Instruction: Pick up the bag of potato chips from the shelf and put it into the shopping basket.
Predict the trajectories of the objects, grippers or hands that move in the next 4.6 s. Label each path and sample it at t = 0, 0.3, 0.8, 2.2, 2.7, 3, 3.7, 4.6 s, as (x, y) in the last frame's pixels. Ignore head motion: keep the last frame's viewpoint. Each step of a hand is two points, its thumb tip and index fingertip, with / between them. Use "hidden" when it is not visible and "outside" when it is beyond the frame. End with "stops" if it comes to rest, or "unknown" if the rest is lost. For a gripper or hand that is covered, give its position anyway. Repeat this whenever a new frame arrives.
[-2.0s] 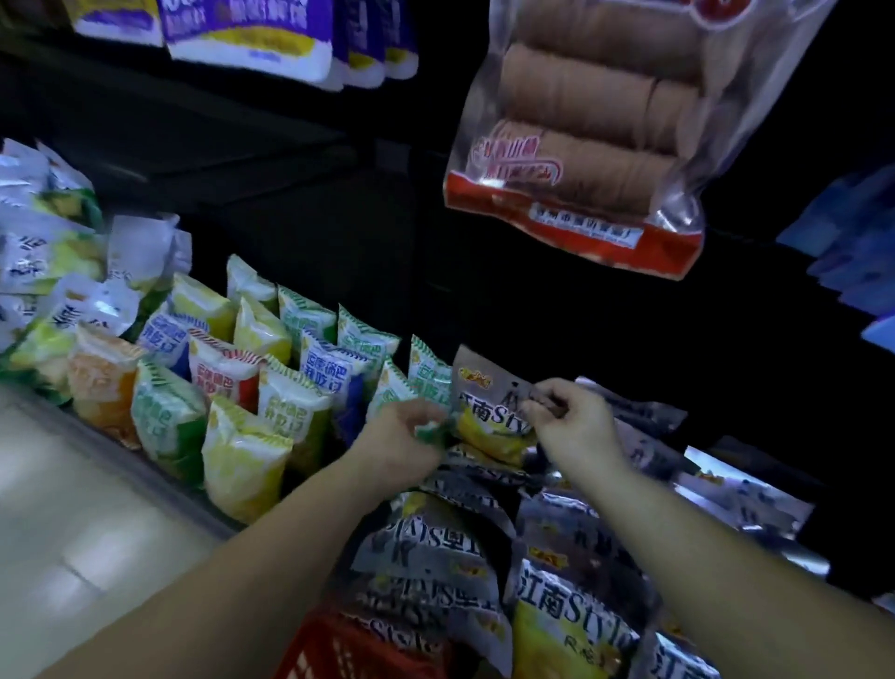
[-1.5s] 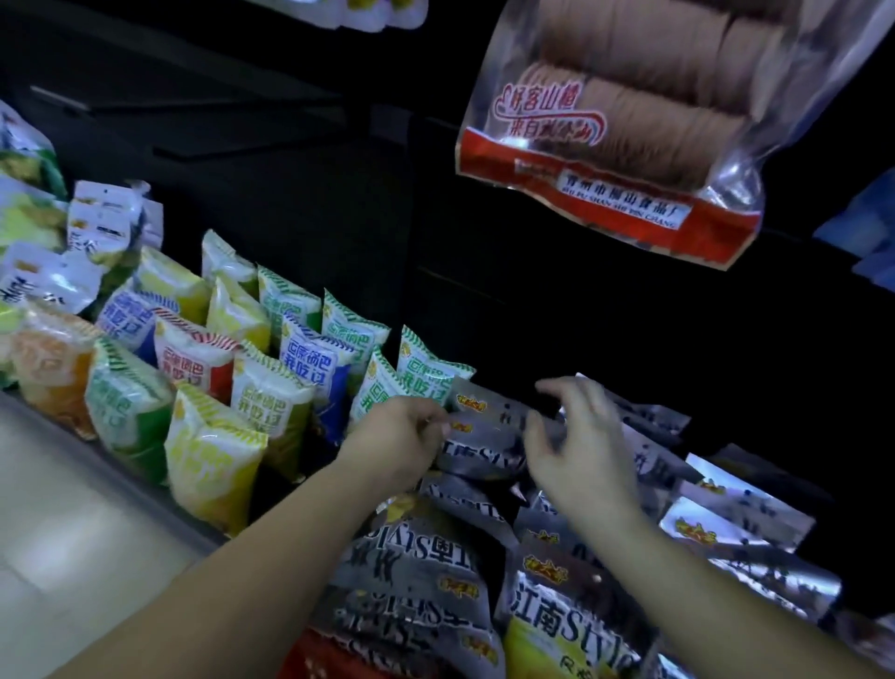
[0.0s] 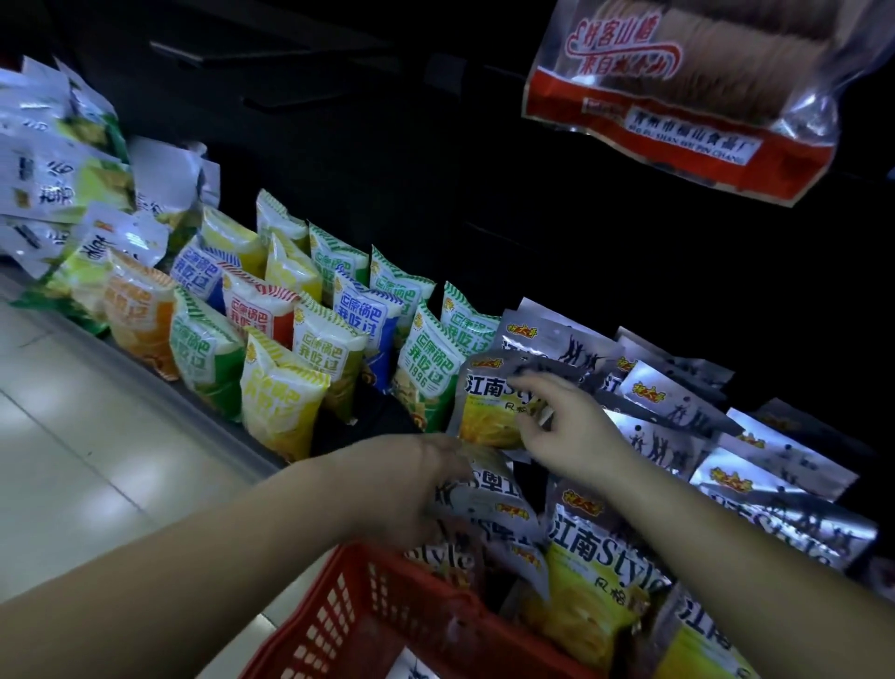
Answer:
silver and yellow potato chip bag: (590, 574) (590, 574) (590, 574) (577, 563) (598, 553) (714, 542) outside outside
silver and yellow potato chip bag: (445, 549) (437, 520) (435, 509) (464, 525) stops
bunch of silver chip bags: (492, 511) (486, 460) (473, 422) (508, 423) stops
left hand: (443, 536)/(467, 486) (451, 452)/(451, 448) (394, 446)/(398, 441) (462, 431)/(468, 432) (574, 513)/(564, 470) (792, 580)/(742, 528) unknown
right hand: (514, 415)/(505, 378) (484, 484)/(489, 436) (495, 412)/(522, 368) (602, 481)/(588, 463) (657, 496)/(637, 473) outside unknown

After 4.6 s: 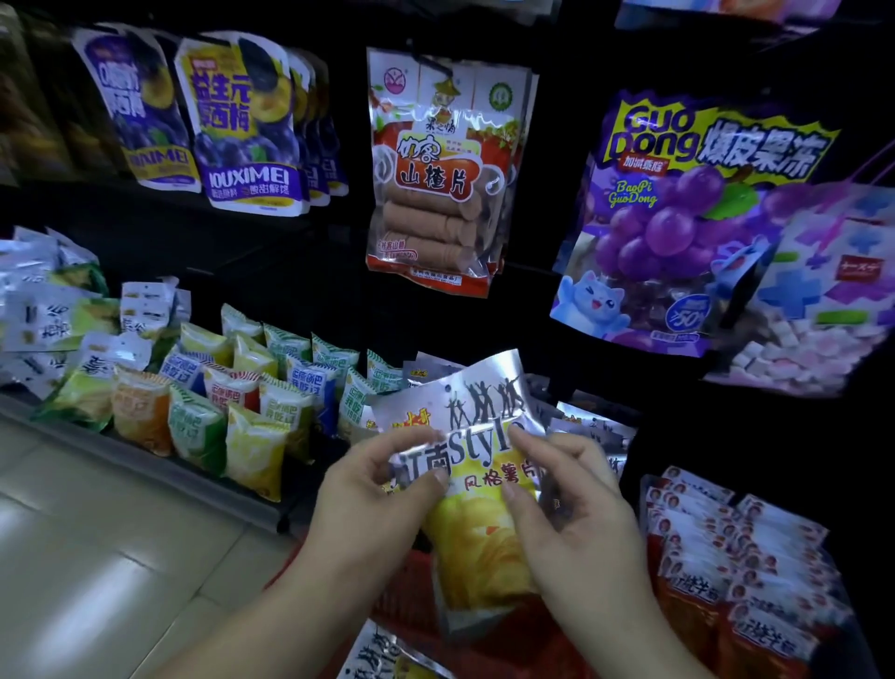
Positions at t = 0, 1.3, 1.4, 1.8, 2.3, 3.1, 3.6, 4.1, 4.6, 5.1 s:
silver and yellow potato chip bag: (473, 490) (499, 437) (493, 440) (494, 452) (476, 512) (473, 495) (486, 473) (456, 539) (460, 550) (460, 550)
silver and yellow potato chip bag: (468, 426) (468, 426) (468, 426) (468, 426) (468, 426) (468, 426) (468, 426) (468, 426) (474, 494) (475, 493)
left hand: (445, 462)/(438, 424) (479, 513)/(455, 413) (477, 513)/(453, 416) (538, 590)/(566, 559) (454, 483)/(448, 429) (470, 491)/(473, 439) (425, 464)/(421, 430) (430, 507)/(456, 495) (444, 501)/(449, 497) (447, 489)/(452, 478)
right hand: (502, 491)/(504, 438) (525, 540)/(524, 433) (522, 536)/(524, 444) (508, 471)/(515, 420) (517, 480)/(552, 395) (533, 475)/(535, 407) (514, 444)/(540, 444) (463, 523)/(467, 529) (496, 466)/(500, 431) (498, 474)/(505, 448)

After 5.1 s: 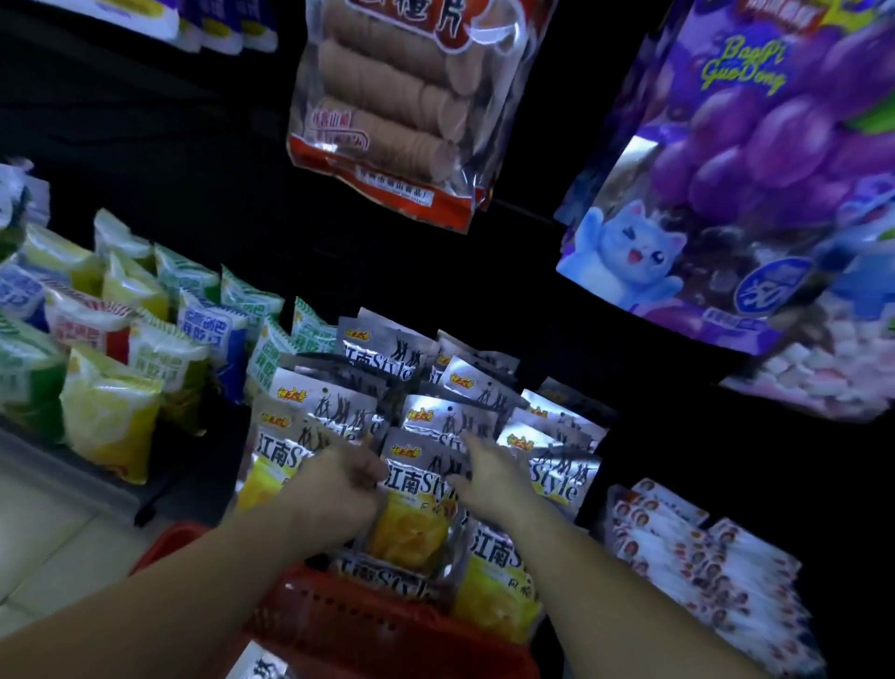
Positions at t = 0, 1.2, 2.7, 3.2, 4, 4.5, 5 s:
silver and yellow potato chip bag: (415, 504) hidden (474, 383) (441, 513) (428, 617) (469, 581) (392, 557)
left hand: (378, 493)/(387, 479) (415, 528)/(293, 426) (328, 570)/(328, 348) (346, 572)/(396, 425) (378, 582)/(373, 418) (378, 545)/(393, 436) (371, 501)/(376, 423)
right hand: (448, 474)/(460, 440) (493, 563)/(692, 339) (485, 604)/(586, 367) (496, 547)/(521, 394) (451, 584)/(489, 447) (480, 533)/(498, 445) (511, 524)/(611, 410)

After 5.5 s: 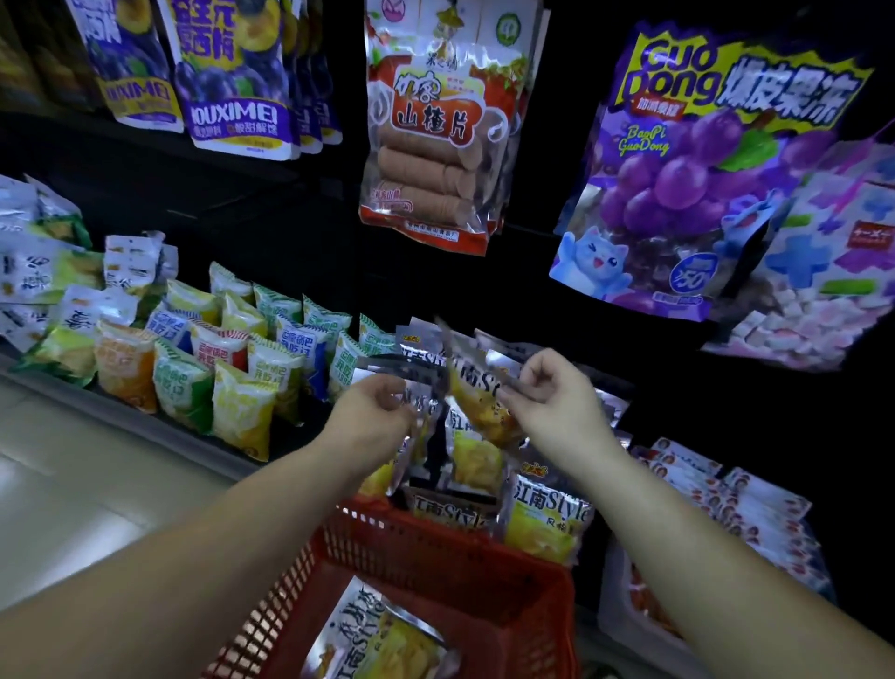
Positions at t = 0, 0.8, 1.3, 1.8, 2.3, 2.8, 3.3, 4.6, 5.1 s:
silver and yellow potato chip bag: (482, 392) (456, 497) (458, 489) (466, 517) (460, 494) (452, 493) stops
silver and yellow potato chip bag: (475, 459) (475, 459) (462, 416) (465, 429) (459, 405) (478, 409) (547, 444) (495, 334) (487, 359)
left hand: (415, 401)/(407, 378) (440, 465)/(454, 468) (449, 442)/(461, 441) (459, 512)/(458, 491) (449, 480)/(443, 489) (472, 412)/(455, 372) (520, 382)/(473, 291) (486, 403)/(461, 311) (481, 455)/(486, 342)
right hand: (504, 394)/(529, 392) (475, 485)/(461, 487) (488, 404)/(492, 381) (493, 414)/(499, 397) (501, 393)/(501, 401) (529, 363)/(531, 376) (523, 419)/(552, 337) (532, 438)/(554, 351) (514, 416)/(516, 361)

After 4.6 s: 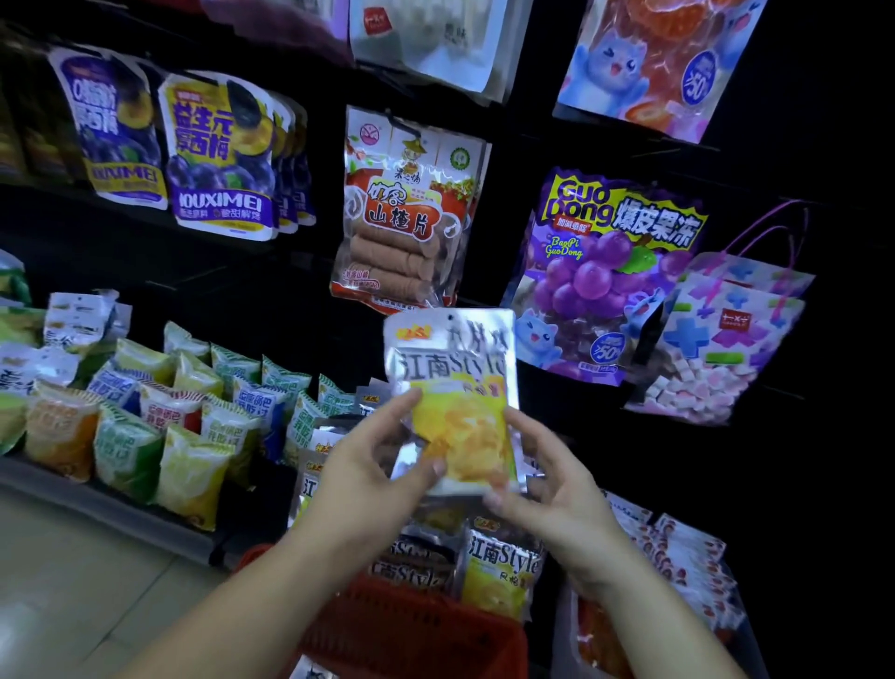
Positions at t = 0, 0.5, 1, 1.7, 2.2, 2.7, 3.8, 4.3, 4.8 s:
silver and yellow potato chip bag: (454, 406) (443, 422) (470, 440) (468, 460) (450, 420) (490, 445) (430, 480) (408, 548) (408, 548)
silver and yellow potato chip bag: hidden hidden hidden hidden hidden hidden hidden (427, 468) (401, 456)
silver and yellow potato chip bag: (326, 498) (326, 498) (326, 498) (326, 498) (326, 498) (326, 498) (326, 498) (326, 498) (307, 517)
left hand: (445, 460)/(424, 381) (440, 507)/(445, 408) (444, 442)/(430, 405) (455, 454)/(455, 397) (459, 496)/(459, 399) (485, 517)/(497, 514) (381, 459)/(396, 443) (400, 479)/(416, 481) (321, 461)/(317, 428)
right hand: (484, 490)/(501, 413) (469, 471)/(470, 423) (480, 451)/(508, 402) (483, 469)/(495, 414) (446, 521)/(459, 442) (507, 455)/(514, 425) (445, 476)/(442, 482) (455, 468)/(453, 461) (406, 445)/(409, 433)

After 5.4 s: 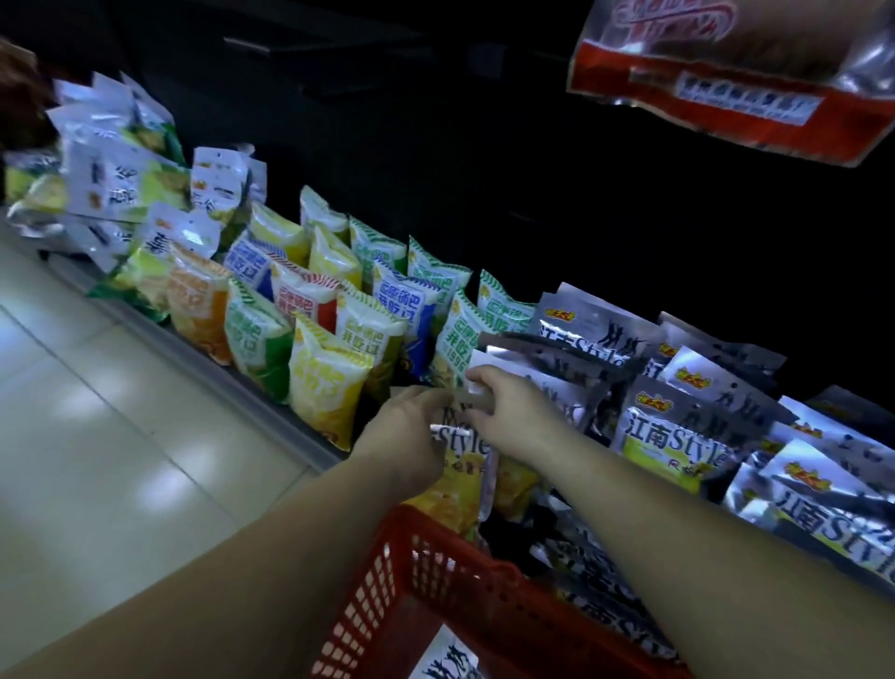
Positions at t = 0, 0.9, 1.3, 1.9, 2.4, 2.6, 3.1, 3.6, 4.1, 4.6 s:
silver and yellow potato chip bag: (674, 437) (674, 437) (668, 465) (781, 468) hidden hidden hidden hidden hidden hidden
silver and yellow potato chip bag: (450, 476) (493, 492) (547, 531) stops
left hand: (442, 437)/(451, 391) (474, 456)/(466, 462) (601, 419)/(593, 438) (661, 424)/(645, 377) unknown
right hand: (460, 410)/(461, 379) (528, 439)/(538, 423) (664, 436)/(681, 388) (766, 396)/(757, 395) unknown

